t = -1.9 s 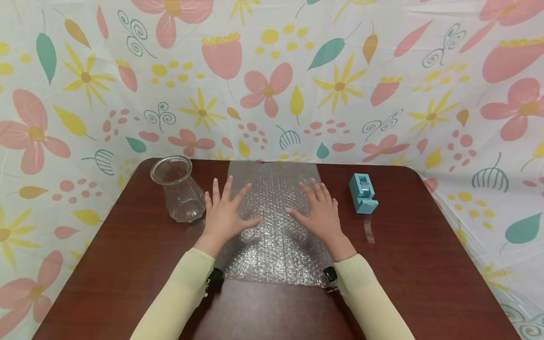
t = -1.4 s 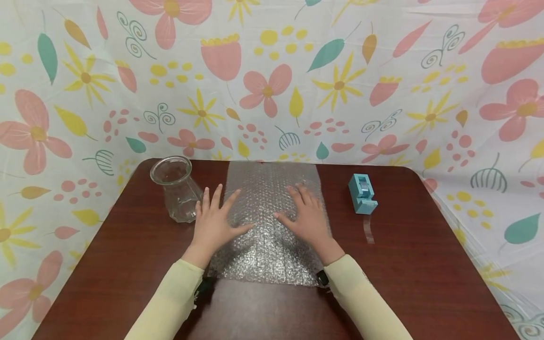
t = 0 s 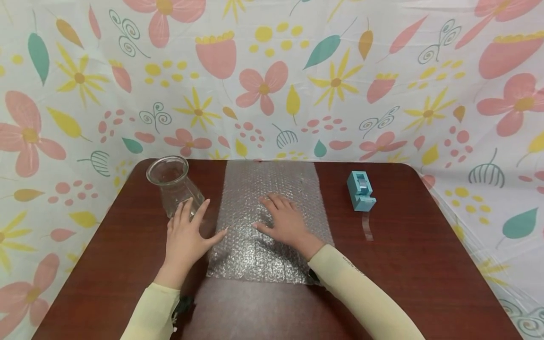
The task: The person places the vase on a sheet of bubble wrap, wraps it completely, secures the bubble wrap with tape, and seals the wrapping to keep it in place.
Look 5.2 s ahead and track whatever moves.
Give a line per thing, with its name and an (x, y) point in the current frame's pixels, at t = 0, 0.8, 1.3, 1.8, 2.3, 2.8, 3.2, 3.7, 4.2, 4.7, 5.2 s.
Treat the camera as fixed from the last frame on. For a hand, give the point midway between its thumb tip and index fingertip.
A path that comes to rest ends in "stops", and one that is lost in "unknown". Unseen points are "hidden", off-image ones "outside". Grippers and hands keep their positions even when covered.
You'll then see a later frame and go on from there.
clear glass vase: (175, 190) (175, 190) (175, 190) (175, 190) (176, 190) (176, 190) (176, 190) (176, 189) (179, 189) (183, 185) (201, 183)
left hand: (225, 217) (184, 214) (171, 199) (178, 192) (183, 192) (186, 194) (186, 193) (187, 193) (188, 193) (193, 190) (205, 190)
right hand: (266, 212) (257, 214) (252, 213) (249, 210) (247, 209) (246, 208) (247, 208) (249, 208) (251, 208) (257, 203) (264, 196)

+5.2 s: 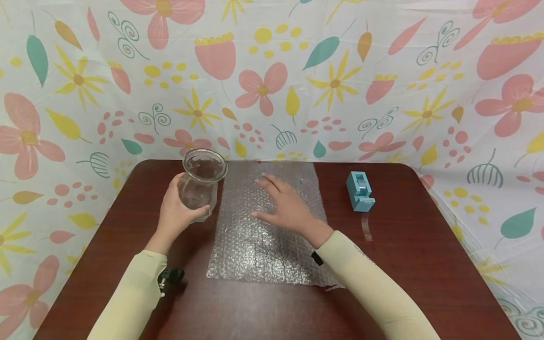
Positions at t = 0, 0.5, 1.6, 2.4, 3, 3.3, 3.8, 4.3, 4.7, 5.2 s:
clear glass vase: (201, 184) (216, 181) (245, 193) (259, 196) (259, 205) (260, 209) (263, 217) (264, 221) (265, 224) (267, 230)
left hand: (205, 191) (214, 191) (243, 197) (257, 201) (261, 206) (265, 210) (267, 217) (269, 222) (271, 224) (273, 231)
right hand: (263, 197) (272, 193) (264, 193) (266, 200) (270, 206) (273, 209) (275, 216) (277, 220) (279, 223) (280, 229)

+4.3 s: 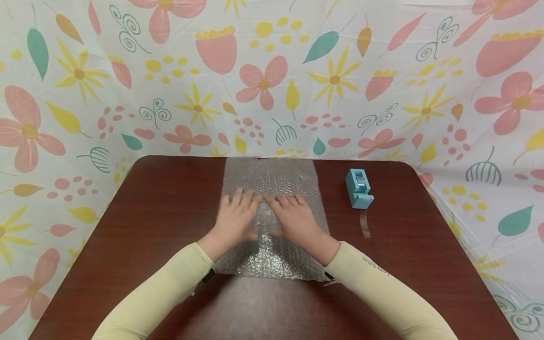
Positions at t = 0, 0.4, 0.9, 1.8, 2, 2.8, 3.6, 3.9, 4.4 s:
clear glass vase: (264, 216) (265, 219) (266, 226) (267, 237) stops
left hand: (269, 217) (270, 220) (272, 226) (273, 240) (274, 242) (275, 244) (276, 255) (271, 266) (276, 258)
right hand: (277, 216) (278, 218) (279, 225) (279, 239) stops

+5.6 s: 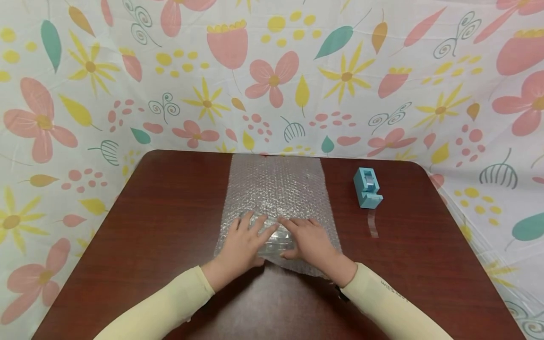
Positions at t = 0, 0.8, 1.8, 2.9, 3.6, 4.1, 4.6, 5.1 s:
clear glass vase: (274, 237) (273, 231) (273, 228) stops
left hand: (280, 244) (281, 235) (283, 228) (282, 227) (281, 226) (285, 251) (276, 233) (275, 228)
right hand: (289, 237) (290, 231) (291, 249) (290, 234) (291, 232) stops

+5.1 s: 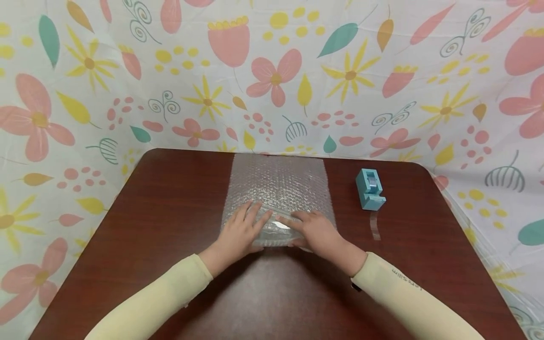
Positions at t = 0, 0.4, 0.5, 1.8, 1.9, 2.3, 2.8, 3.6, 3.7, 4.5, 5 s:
left hand: (276, 230) (276, 227) (276, 228) (279, 219) (279, 218) (276, 213) (276, 215) (277, 221) (278, 221) (281, 237) (277, 228)
right hand: (292, 231) (292, 228) (292, 228) (296, 224) (297, 227) (292, 262) (295, 242) (291, 232) stops

